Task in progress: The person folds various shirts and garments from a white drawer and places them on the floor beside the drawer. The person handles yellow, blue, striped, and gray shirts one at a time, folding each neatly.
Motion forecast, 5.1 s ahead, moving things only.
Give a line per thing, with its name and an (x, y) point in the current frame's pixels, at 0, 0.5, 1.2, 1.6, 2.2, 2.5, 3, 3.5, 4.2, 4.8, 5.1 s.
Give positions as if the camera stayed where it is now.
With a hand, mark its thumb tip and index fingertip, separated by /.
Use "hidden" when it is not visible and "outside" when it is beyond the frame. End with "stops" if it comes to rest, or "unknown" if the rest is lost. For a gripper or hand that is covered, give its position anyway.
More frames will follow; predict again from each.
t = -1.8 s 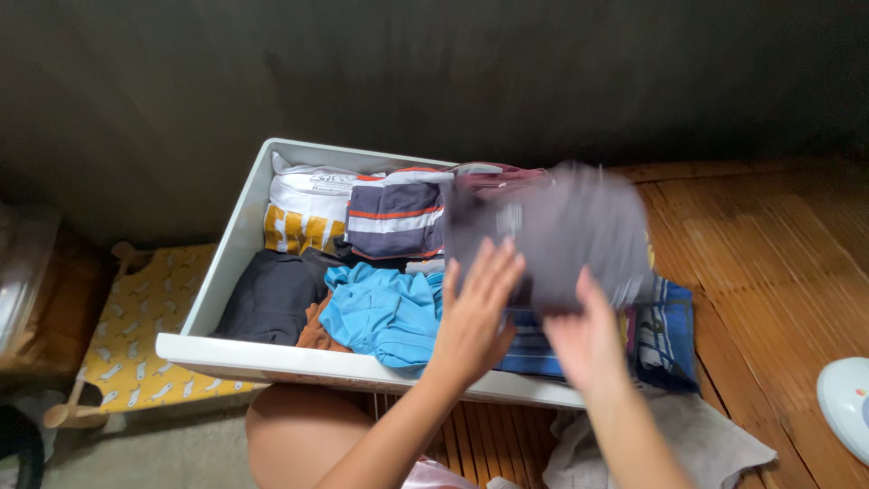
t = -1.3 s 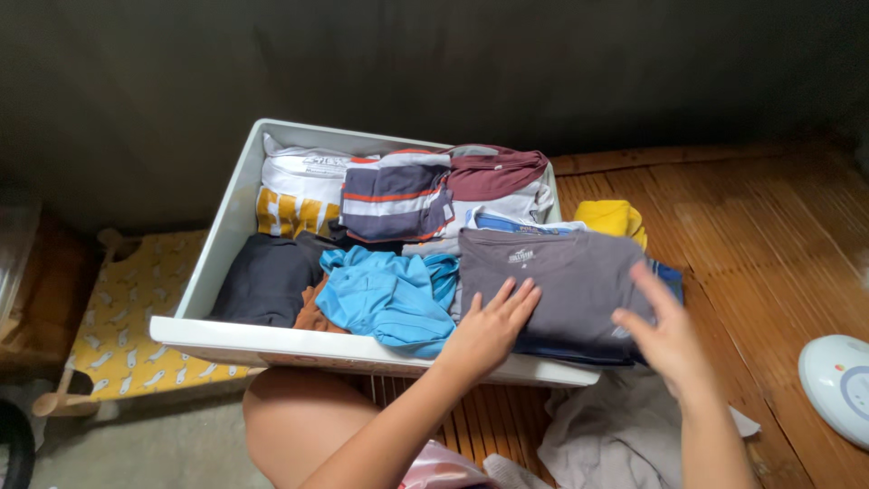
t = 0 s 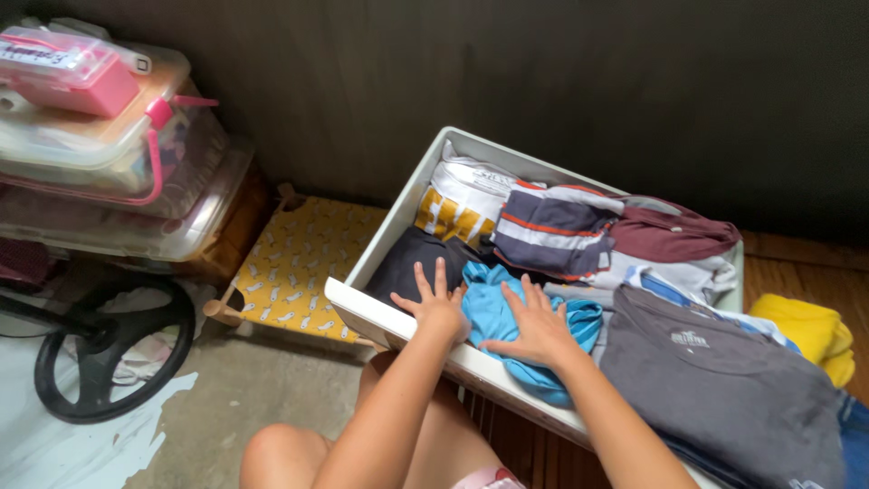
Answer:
light blue shirt: (527, 326) (666, 303) outside stops
rust brown garment: (500, 323) (500, 323) (517, 335) (524, 300) (643, 294) (627, 263) outside stops
red garment: hidden hidden hidden hidden (558, 304) (552, 278) (517, 315) (521, 349) (503, 338) (514, 338) (523, 332)
navy, white and orange striped shirt: (554, 231) (554, 231) (554, 231) (554, 231) (554, 231) (554, 231) (554, 231) (564, 226) (737, 181) (733, 349) (732, 368)
left hand: (459, 331)/(462, 284) (461, 291)/(462, 274) (492, 334)/(470, 299) (540, 293)/(525, 280) (515, 271)/(477, 278) (510, 268)/(506, 290) (519, 300)/(521, 289) (518, 342)/(517, 343) (483, 283)/(479, 253) (527, 360)/(512, 310) (525, 351)/(525, 288)
right hand: (490, 344)/(504, 276) (673, 312)/(683, 281) (584, 365)/(573, 320) (513, 357)/(536, 271) (615, 311)/(650, 258) (600, 281)/(637, 241) outside/(726, 443) (542, 283)/(542, 223) (775, 185)/(762, 176) (688, 395)/(695, 342) (774, 373)/(817, 334)

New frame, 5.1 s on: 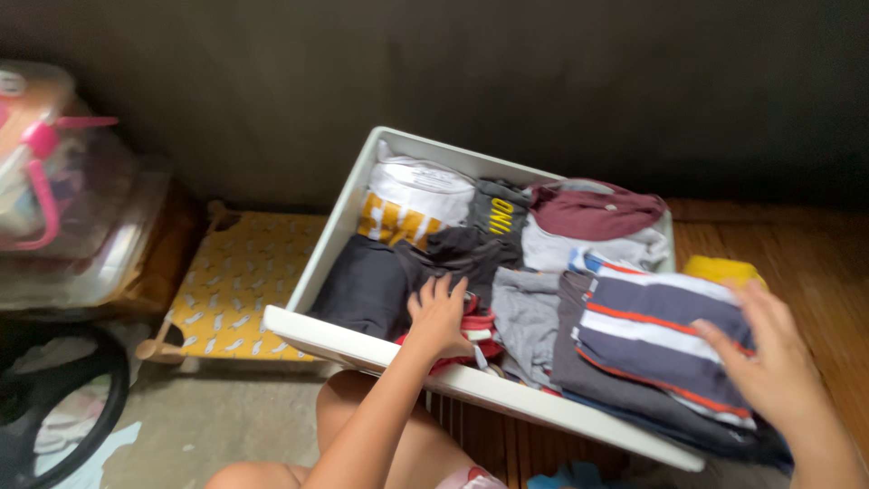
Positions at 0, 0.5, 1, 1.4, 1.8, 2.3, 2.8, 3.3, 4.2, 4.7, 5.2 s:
stack of folded shirts with dark gray T-shirt on top: (638, 397) (693, 405) (700, 366) (693, 364) (727, 375) outside outside outside stops
navy, white and orange striped shirt: (665, 333) (698, 327) (773, 264) (644, 263) (576, 326) (571, 322) (579, 309) (582, 310) (561, 360) stops
beige ribbed cloth: outside outside outside outside outside outside outside outside (822, 422) (291, 313) (274, 444)
left hand: (475, 347)/(466, 284) (637, 380)/(685, 321) (697, 297)/(704, 260) (620, 294)/(644, 264) (637, 448)/(692, 382) (640, 386)/(674, 328) (603, 362)/(638, 314) (590, 367)/(627, 330) (853, 318)/outside outside outside
right hand: (701, 332)/(733, 289) (787, 372)/(750, 362) (788, 391)/(721, 394) (772, 376)/(715, 368) (717, 375)/(690, 363) outside outside outside outside (510, 289)/(475, 272) (407, 464)/(370, 445)

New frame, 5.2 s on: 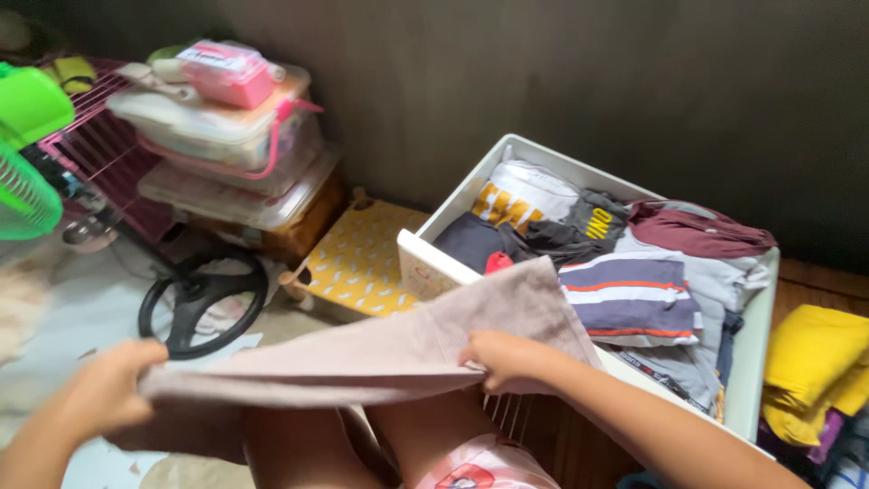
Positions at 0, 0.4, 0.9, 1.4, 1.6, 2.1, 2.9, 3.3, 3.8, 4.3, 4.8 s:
navy, white and orange striped shirt: (629, 299) (629, 299) (629, 299) (629, 299) (649, 269) (713, 229) (717, 277) (744, 241) outside (777, 96) (791, 130)
beige ribbed cloth: (380, 353) (384, 430) (459, 391) stops
right hand: (485, 387)/(460, 363) (577, 474)/(530, 426) outside/(599, 480) (659, 341)/(644, 298) (656, 319)/(644, 280) (745, 260)/(728, 251) (744, 314)/(757, 296) (724, 313)/(745, 276) outside outside/(850, 100) (863, 92)/(838, 94)

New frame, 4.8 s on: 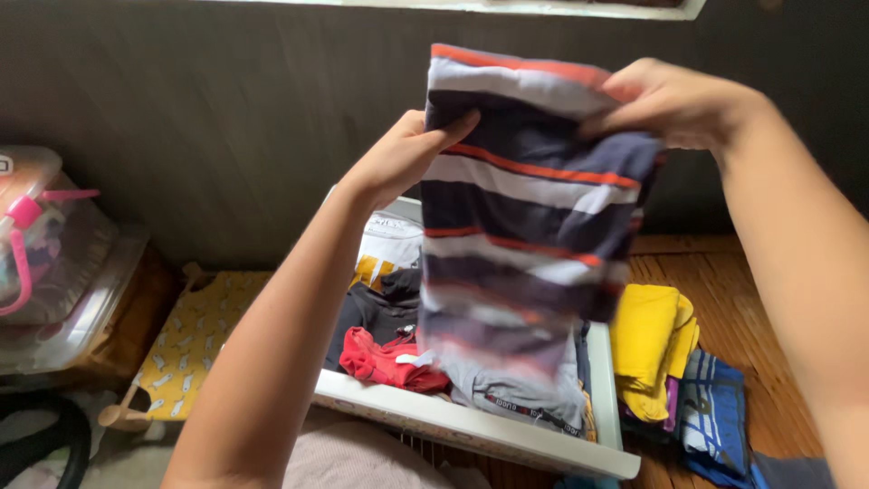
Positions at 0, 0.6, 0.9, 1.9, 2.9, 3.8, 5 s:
navy, white and orange striped shirt: (530, 211) (493, 222) (547, 341) (527, 336) (531, 342) (524, 334) (535, 327)
left hand: (473, 126)/(484, 137) (509, 286)/(531, 255) (571, 416)/(603, 391) (608, 363)/(603, 348) (583, 448)/(606, 439) (570, 442)/(589, 433) (588, 432)/(604, 425)
right hand: (586, 139)/(571, 138) (624, 239)/(605, 235) (666, 362)/(617, 352) (588, 371)/(588, 345) (509, 263)/(501, 251) (526, 297)/(544, 277) (533, 234)/(536, 228)

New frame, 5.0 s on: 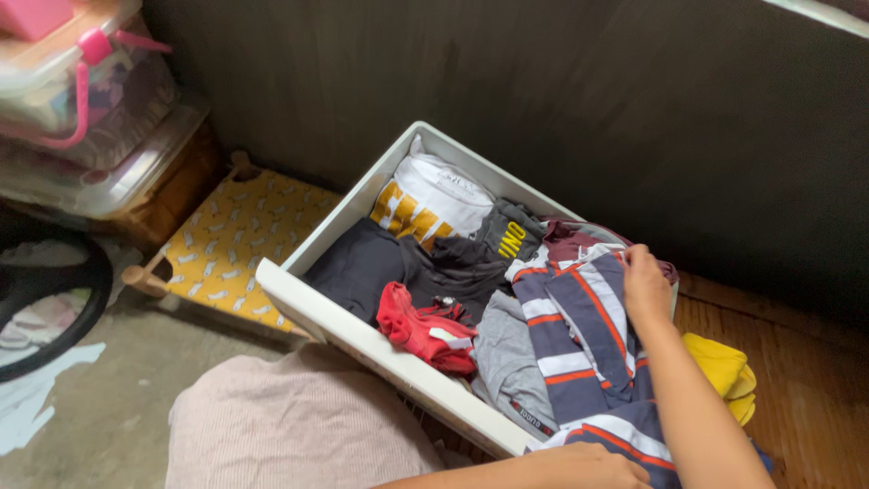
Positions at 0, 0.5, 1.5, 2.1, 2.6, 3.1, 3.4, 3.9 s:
navy, white and orange striped shirt: (591, 360) (621, 371) (631, 371) (566, 438) (573, 429) (583, 437) (564, 419) (560, 407)
left hand: outside (625, 274)/(639, 242) (652, 480)/(649, 457) outside (534, 410)/(535, 378) (548, 351)/(555, 321) (509, 349)/(494, 307) (510, 342)/(486, 329)
right hand: (625, 258)/(630, 251) (714, 374)/(681, 369) (734, 433)/(750, 401) outside/(650, 457) (638, 383)/(651, 361) (658, 364)/(659, 340) (621, 360)/(647, 335) (611, 388)/(621, 393)

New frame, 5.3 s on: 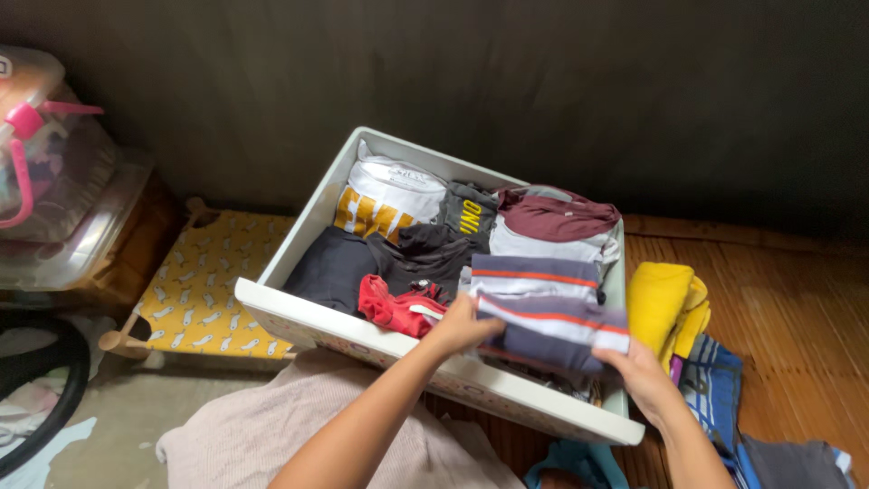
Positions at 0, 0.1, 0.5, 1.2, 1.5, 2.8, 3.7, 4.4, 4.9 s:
navy, white and orange striped shirt: (543, 315) (546, 314) (547, 304) (549, 301) (563, 313) outside (755, 480) stops
folded yellow shirt: (665, 307) (665, 307) (665, 307) (665, 307) (665, 307) (665, 307) (665, 307) (665, 303) (730, 372)
left hand: (502, 327)/(497, 307) (510, 308)/(486, 286) (484, 295)/(498, 282) (477, 303)/(494, 281) (481, 293)/(484, 287) (556, 343)/(556, 338) (555, 345)/(557, 338) (554, 343)/(555, 336) (554, 341)/(557, 331)
right hand: (596, 344)/(591, 331) (596, 326)/(598, 312) (594, 285)/(611, 272) (534, 294)/(550, 255) (522, 341)/(516, 285) outside (678, 385)/(698, 395) (638, 305)/(676, 303) (735, 375)/(739, 374)

